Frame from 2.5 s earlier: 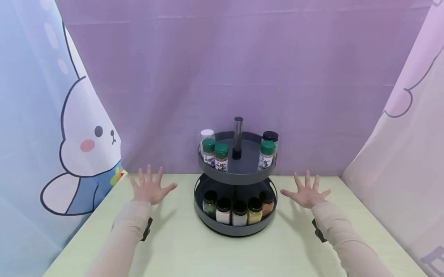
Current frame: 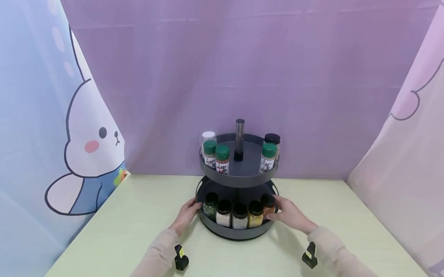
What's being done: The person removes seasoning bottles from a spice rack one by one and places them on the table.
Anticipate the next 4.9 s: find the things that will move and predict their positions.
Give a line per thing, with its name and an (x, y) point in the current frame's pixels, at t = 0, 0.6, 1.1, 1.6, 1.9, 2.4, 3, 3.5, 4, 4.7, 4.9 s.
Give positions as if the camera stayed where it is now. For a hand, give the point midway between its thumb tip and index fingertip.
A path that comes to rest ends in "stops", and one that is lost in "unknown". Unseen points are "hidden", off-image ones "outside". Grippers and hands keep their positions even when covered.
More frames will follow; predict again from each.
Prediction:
black-lidded jar of red spice: (268, 206) (268, 206) (268, 206) (269, 205) (270, 204) (272, 200) (277, 196) (284, 194) (295, 194) (305, 199) (307, 200)
right hand: (263, 207) (261, 210) (262, 209) (262, 205) (263, 201) (266, 197) (272, 190) (279, 190) (290, 190) (301, 195) (304, 196)

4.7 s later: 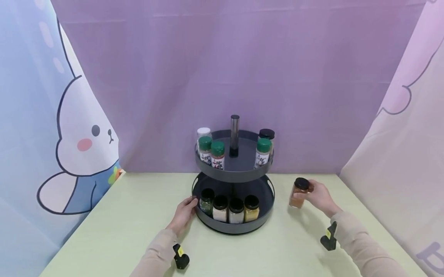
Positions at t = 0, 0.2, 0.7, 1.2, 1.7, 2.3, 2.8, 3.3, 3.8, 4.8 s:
black-lidded jar of red spice: (299, 193) (301, 194) (307, 197) (310, 200) (314, 201) stops
right hand: (295, 189) (298, 190) (304, 193) (307, 197) (312, 199) (313, 199) (312, 199) (313, 198) (310, 184) (262, 191)

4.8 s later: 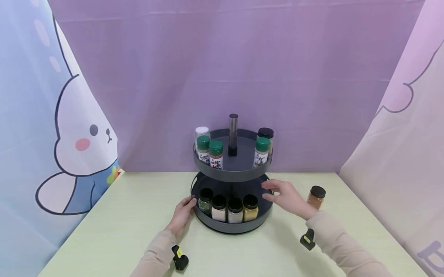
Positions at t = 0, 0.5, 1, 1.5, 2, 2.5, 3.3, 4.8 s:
black-lidded jar of yellow spice: (250, 209) (250, 209) (250, 209) (250, 208) (251, 208) (251, 208) (251, 208) (256, 199)
right hand: (261, 191) (248, 195) (245, 202) (243, 206) (242, 209) (242, 210) (241, 208) (249, 196)

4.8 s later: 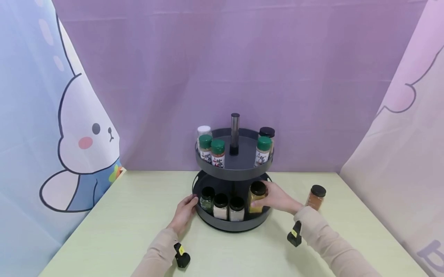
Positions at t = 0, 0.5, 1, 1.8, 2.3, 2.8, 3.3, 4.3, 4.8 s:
black-lidded jar of yellow spice: (257, 198) (262, 195) (268, 194) (286, 195) (292, 199) (299, 205) (305, 212) (309, 216) (309, 216)
right hand: (250, 195) (254, 194) (261, 193) (279, 194) (286, 198) (293, 204) (298, 209) (302, 212) (303, 212)

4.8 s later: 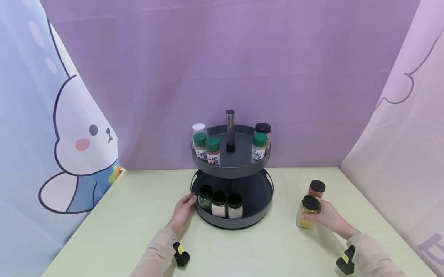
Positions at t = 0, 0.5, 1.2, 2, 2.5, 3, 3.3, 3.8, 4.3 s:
right hand: (302, 208) (302, 206) (300, 196) unknown

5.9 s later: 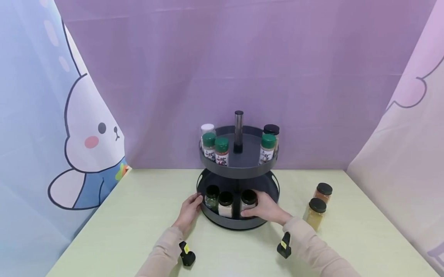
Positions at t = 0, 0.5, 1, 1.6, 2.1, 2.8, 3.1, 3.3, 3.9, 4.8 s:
black-lidded jar of gray-white seasoning: (248, 204) (252, 202) (259, 200) (279, 202) (291, 216) (318, 231) (327, 231) (332, 231) (337, 223) (336, 216)
right hand: (241, 200) (243, 197) (250, 199) (271, 202) (283, 215) (311, 226) (320, 229) (325, 229) (333, 220) (332, 214)

